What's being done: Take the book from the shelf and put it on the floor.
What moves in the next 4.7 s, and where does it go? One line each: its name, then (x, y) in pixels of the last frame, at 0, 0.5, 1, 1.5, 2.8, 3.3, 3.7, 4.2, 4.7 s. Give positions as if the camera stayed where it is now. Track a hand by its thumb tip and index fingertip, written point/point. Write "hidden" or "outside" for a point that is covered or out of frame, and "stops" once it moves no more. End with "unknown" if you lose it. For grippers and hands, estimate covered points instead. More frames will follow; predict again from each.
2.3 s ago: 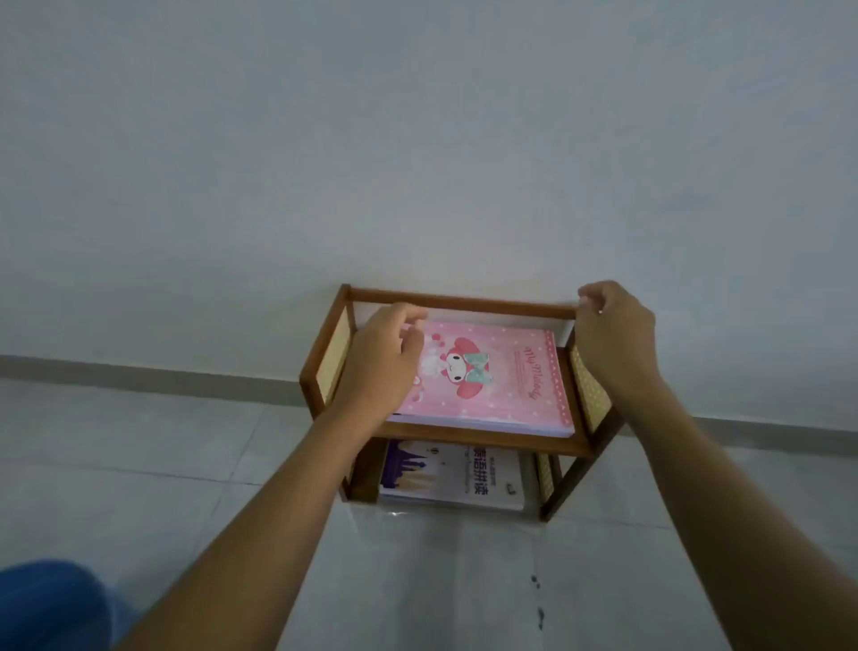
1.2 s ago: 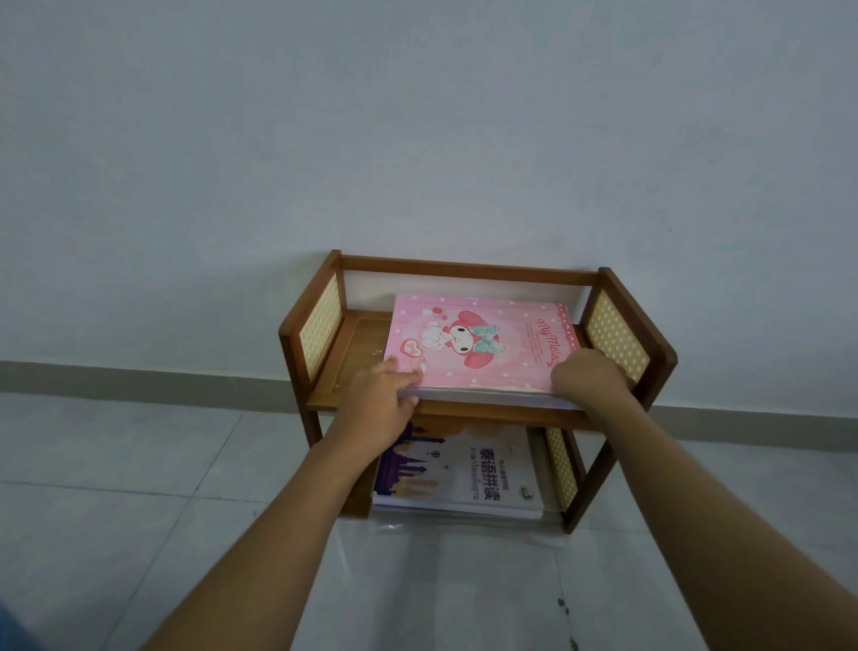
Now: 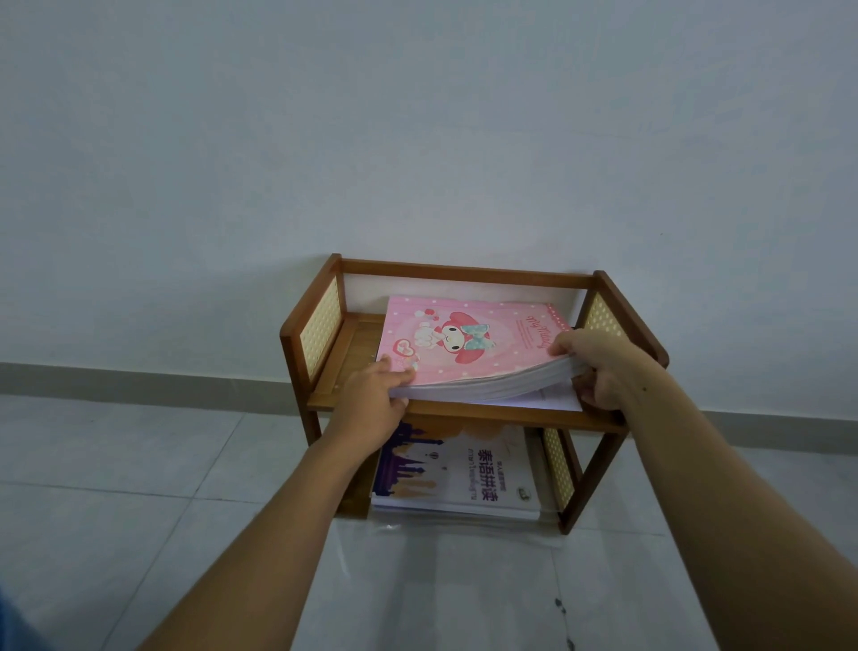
pink cartoon book: (477, 344) (476, 344) (475, 343) (499, 315) outside outside stops
left hand: (405, 393)/(409, 361) (403, 395)/(408, 363) (405, 389)/(409, 359) (366, 277)/(389, 287) outside outside (289, 648)/(267, 625) (373, 494)/(355, 506) (379, 492)/(371, 500)
right hand: (546, 353)/(563, 353) (548, 338)/(562, 349) (509, 332)/(532, 342) (554, 286)/(576, 283) outside/(368, 640) outside (426, 615)/(432, 609) (496, 517)/(507, 525) (490, 489)/(492, 498)

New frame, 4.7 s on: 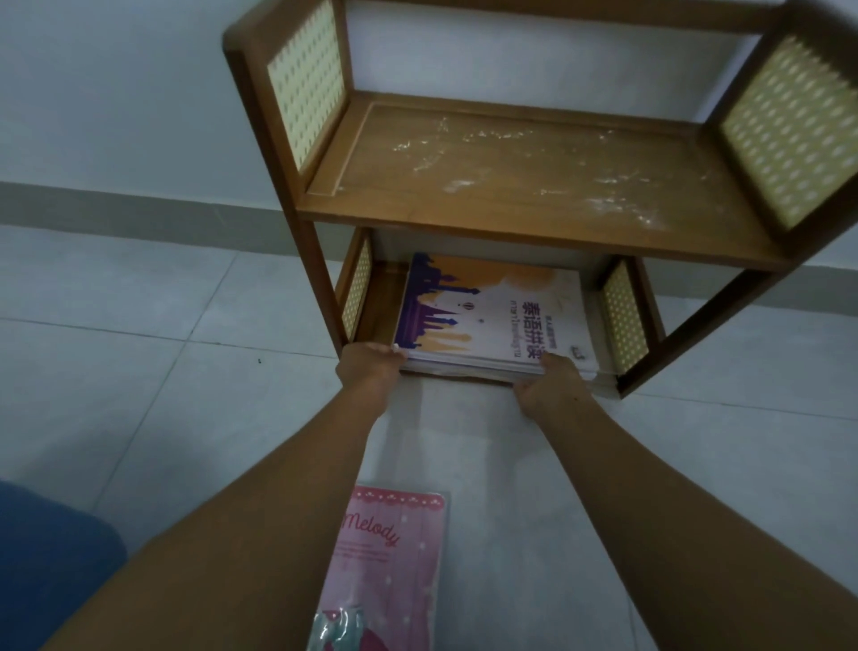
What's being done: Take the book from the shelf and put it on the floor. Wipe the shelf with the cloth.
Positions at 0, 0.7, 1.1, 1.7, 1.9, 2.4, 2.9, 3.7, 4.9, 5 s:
white and purple book in plastic sleeve: (493, 317) (514, 315) (459, 439) (368, 619) (354, 625) (339, 634) (359, 499) stops
blue cloth: outside outside outside outside outside outside outside (106, 570) (741, 185) (648, 224)
left hand: (403, 344)/(394, 352) (376, 300)/(377, 315) (384, 384)/(379, 399) (278, 622)/outside (264, 625)/outside (232, 626)/(176, 650) outside outside (415, 165)/(400, 139) (413, 154)/(396, 134)
right hand: (537, 346)/(538, 356) (539, 331)/(557, 326) (546, 419)/(531, 402) (439, 568)/(425, 556) (422, 579)/(410, 566) (437, 494)/(474, 530) outside/(3, 504) outside outside/(815, 77) (719, 58)/(700, 134)

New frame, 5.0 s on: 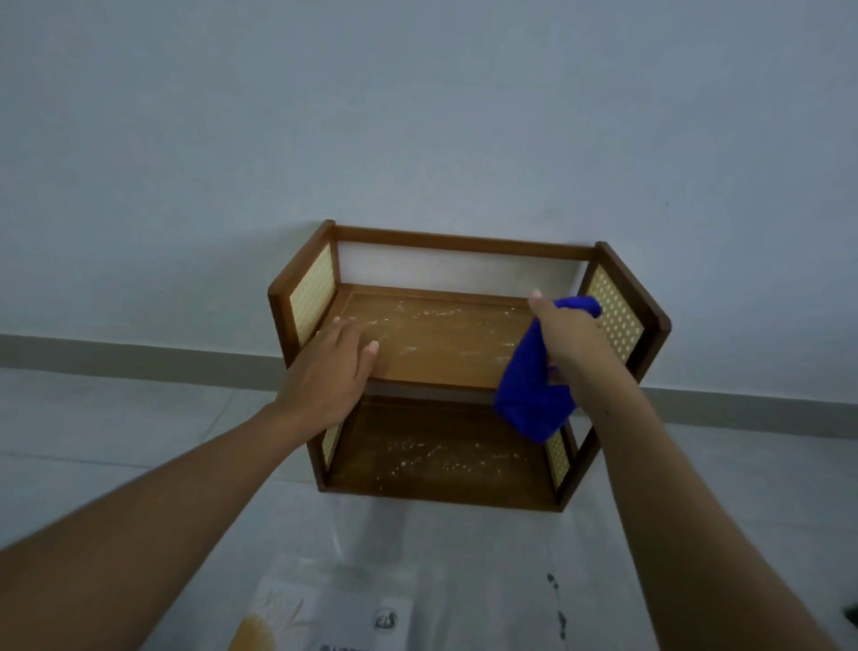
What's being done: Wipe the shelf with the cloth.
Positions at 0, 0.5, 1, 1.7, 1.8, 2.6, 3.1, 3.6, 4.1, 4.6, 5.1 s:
blue cloth: (539, 372) (541, 362) (500, 329) (556, 326) (559, 330) (559, 337) (567, 380) (553, 392) (557, 389) (567, 381) (542, 335)
left hand: (374, 338)/(365, 322) (381, 334)/(358, 315) (381, 333)/(353, 314) (376, 333)/(351, 315) (374, 334)/(350, 316) stops
right hand: (537, 294)/(535, 331) (499, 341)/(524, 320) (459, 324)/(469, 302) (515, 315)/(544, 307) (516, 318)/(545, 311) (512, 316)/(545, 309) (523, 359)/(565, 366) (512, 369)/(547, 375) (523, 381)/(555, 375) (530, 353)/(543, 347) (496, 316)/(511, 308)

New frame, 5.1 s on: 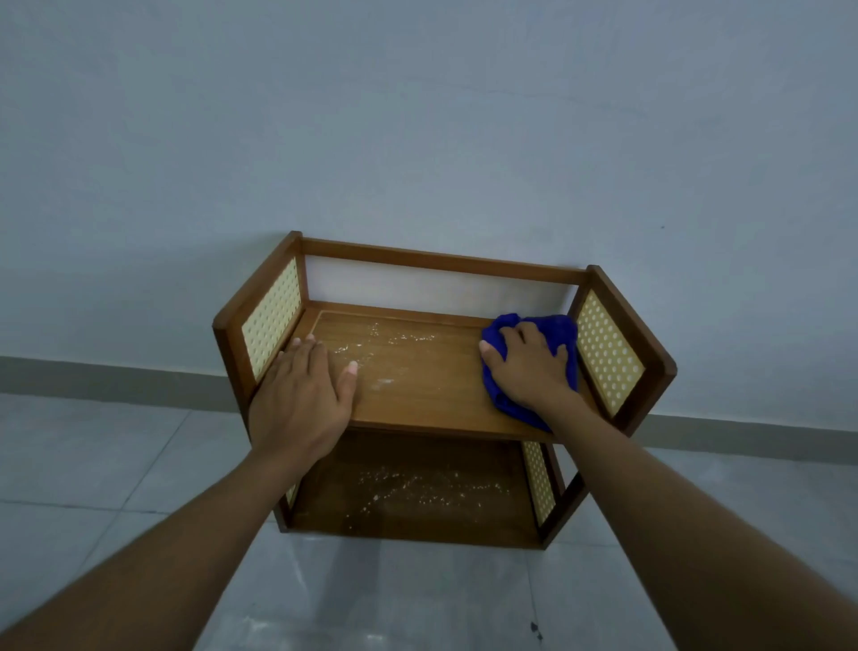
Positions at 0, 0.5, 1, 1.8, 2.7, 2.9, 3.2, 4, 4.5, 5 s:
blue cloth: (530, 365) (515, 359) (541, 359) (376, 349) (358, 341) (357, 348) (355, 348) (340, 408) (371, 406) (341, 402)
left hand: (350, 363)/(319, 348) (351, 363)/(320, 341) (313, 347)/(323, 306) (244, 338)/(243, 264) (246, 329)/(248, 267) (244, 332)/(247, 266) (245, 330)/(247, 265) (243, 336)/(247, 272) stops
right hand: (481, 342)/(496, 331) (476, 340)/(487, 323) (500, 339)/(524, 324) (337, 341)/(348, 311) (313, 327)/(326, 306) (319, 325)/(329, 314) (322, 319)/(341, 306) (294, 384)/(295, 400) (336, 390)/(336, 393) (288, 403)/(297, 379)

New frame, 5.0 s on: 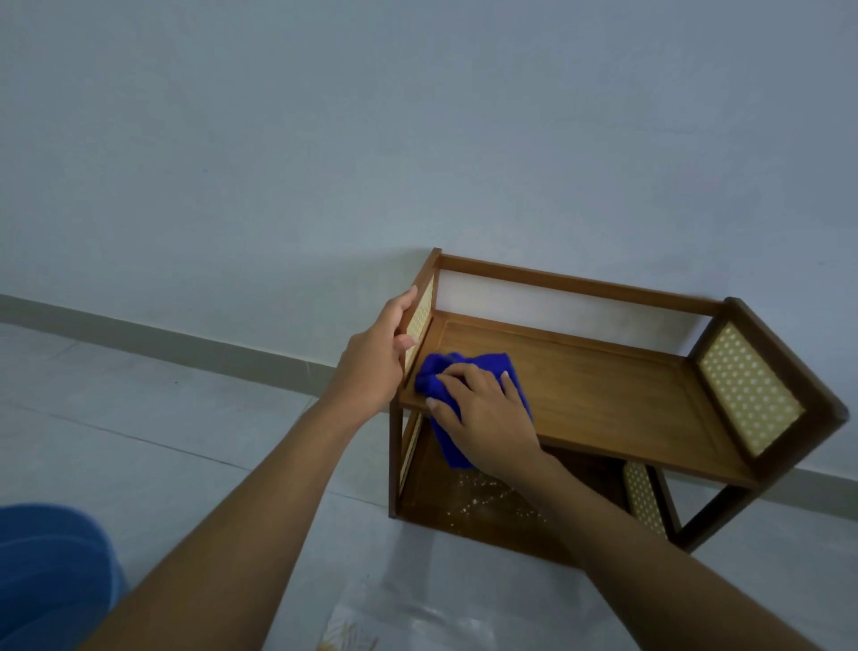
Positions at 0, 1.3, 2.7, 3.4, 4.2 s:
blue cloth: (473, 403) (461, 398) (536, 358) (634, 384) (461, 383)
right hand: (431, 397)/(433, 378) (431, 409)/(432, 392) (509, 342)/(510, 322) (587, 356)/(622, 349) (423, 411)/(420, 364)

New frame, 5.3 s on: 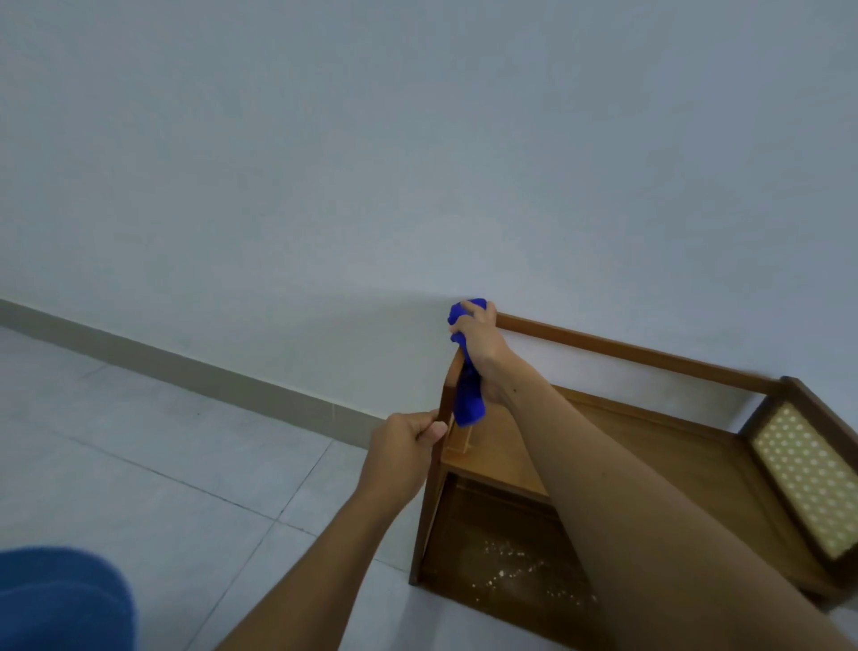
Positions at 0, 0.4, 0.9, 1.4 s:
blue cloth: (468, 360) (457, 381) (465, 395) (537, 443)
left hand: (441, 422)/(449, 434) (438, 423)/(449, 435) (435, 424)/(441, 442) (437, 399)/(435, 386)
right hand: (455, 329)/(468, 304) (440, 343)/(458, 310) (464, 371)/(438, 393) (541, 412)/(531, 428)

